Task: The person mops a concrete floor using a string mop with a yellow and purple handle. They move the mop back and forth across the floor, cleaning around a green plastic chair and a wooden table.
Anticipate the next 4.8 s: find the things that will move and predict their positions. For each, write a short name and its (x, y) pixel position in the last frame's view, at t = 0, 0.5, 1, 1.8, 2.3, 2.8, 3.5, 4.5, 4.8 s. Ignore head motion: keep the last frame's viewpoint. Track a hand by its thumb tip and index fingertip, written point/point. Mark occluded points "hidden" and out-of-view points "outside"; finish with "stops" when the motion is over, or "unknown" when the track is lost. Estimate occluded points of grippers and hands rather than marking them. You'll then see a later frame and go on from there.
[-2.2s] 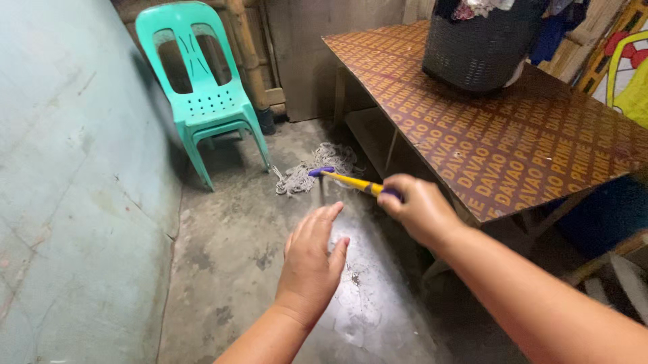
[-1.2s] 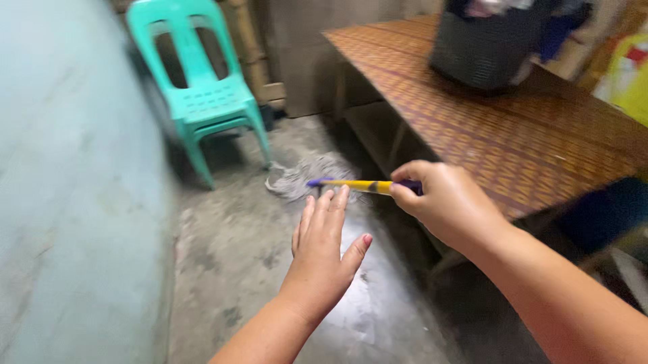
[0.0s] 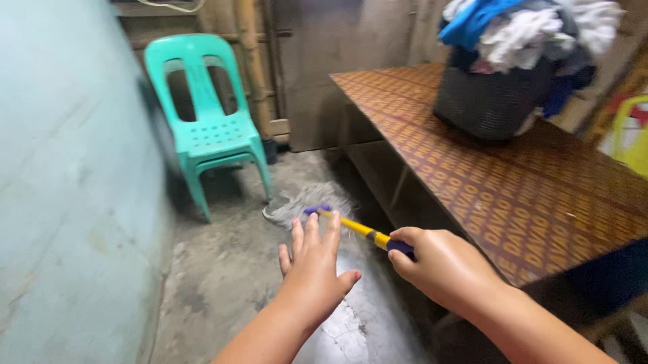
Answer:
string mop with yellow and purple handle: (330, 215) (355, 195) (404, 201) (389, 197) (385, 195) (331, 195) (330, 244) (360, 224) (363, 211)
left hand: (357, 280)/(335, 211) (384, 258)/(356, 197) (404, 262)/(377, 202) (409, 266)/(375, 206) (393, 264)/(358, 203) (335, 293)/(293, 229) (346, 299)/(311, 231) (378, 279)/(339, 203) (381, 272)/(345, 195)
right hand: (391, 257)/(397, 243) (408, 251)/(403, 227) (474, 215)/(463, 208) (436, 236)/(426, 218) (442, 190)/(438, 187) (378, 249)/(382, 237) (407, 266)/(405, 256) (412, 243)/(418, 229) (440, 213)/(439, 210)

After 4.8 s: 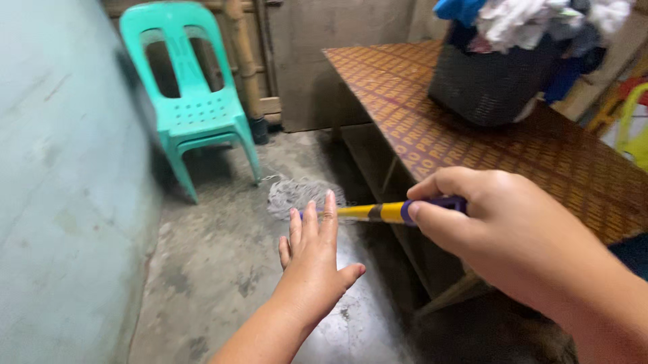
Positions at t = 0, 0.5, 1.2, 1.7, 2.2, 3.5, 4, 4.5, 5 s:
string mop with yellow and purple handle: (340, 212) (313, 180) (326, 242) (311, 188) (310, 205) (326, 201) (320, 229) (314, 180) (370, 206)
left hand: (362, 275)/(329, 191) (305, 299)/(267, 216) (358, 293)/(336, 208) (316, 297)/(277, 220) (322, 290)/(283, 217) (337, 296)/(306, 216) (356, 292)/(330, 212) (325, 301)/(290, 230) (459, 271)/(463, 214)
right hand: (421, 219)/(424, 215) (354, 232)/(364, 214) (385, 287)/(393, 263) (364, 232)/(363, 219) (362, 266)/(356, 254) (369, 257)/(364, 232) (382, 269)/(372, 251) (373, 224)/(373, 211) (475, 252)/(473, 233)

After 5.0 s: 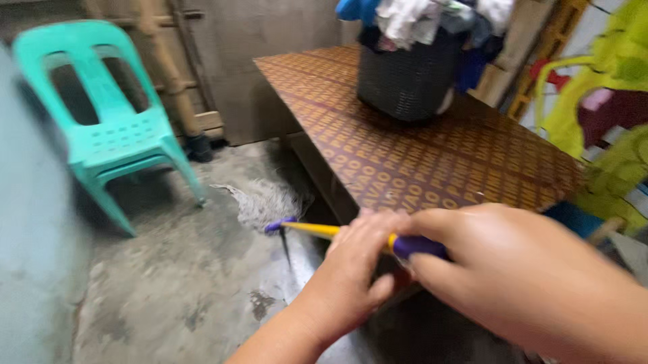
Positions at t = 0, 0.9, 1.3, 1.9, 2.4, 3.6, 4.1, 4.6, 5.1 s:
string mop with yellow and purple handle: (302, 226) (263, 174) (211, 205) (249, 171) (285, 159) (276, 191) (188, 263) (133, 340) (253, 275)
left hand: (403, 284)/(401, 223) (302, 251)/(295, 199) (335, 258)/(323, 221) (291, 220)/(295, 209) (364, 179)/(372, 153) (308, 208)/(306, 196) (260, 272)/(246, 261) (224, 321)/(212, 310) (310, 279)/(307, 263)
right hand: (414, 266)/(412, 242) (308, 230)/(313, 218) (305, 263)/(307, 229) (282, 223)/(292, 209) (367, 159)/(364, 156) (326, 192)/(338, 189) (265, 293)/(261, 279) outside (348, 343)/(347, 326)

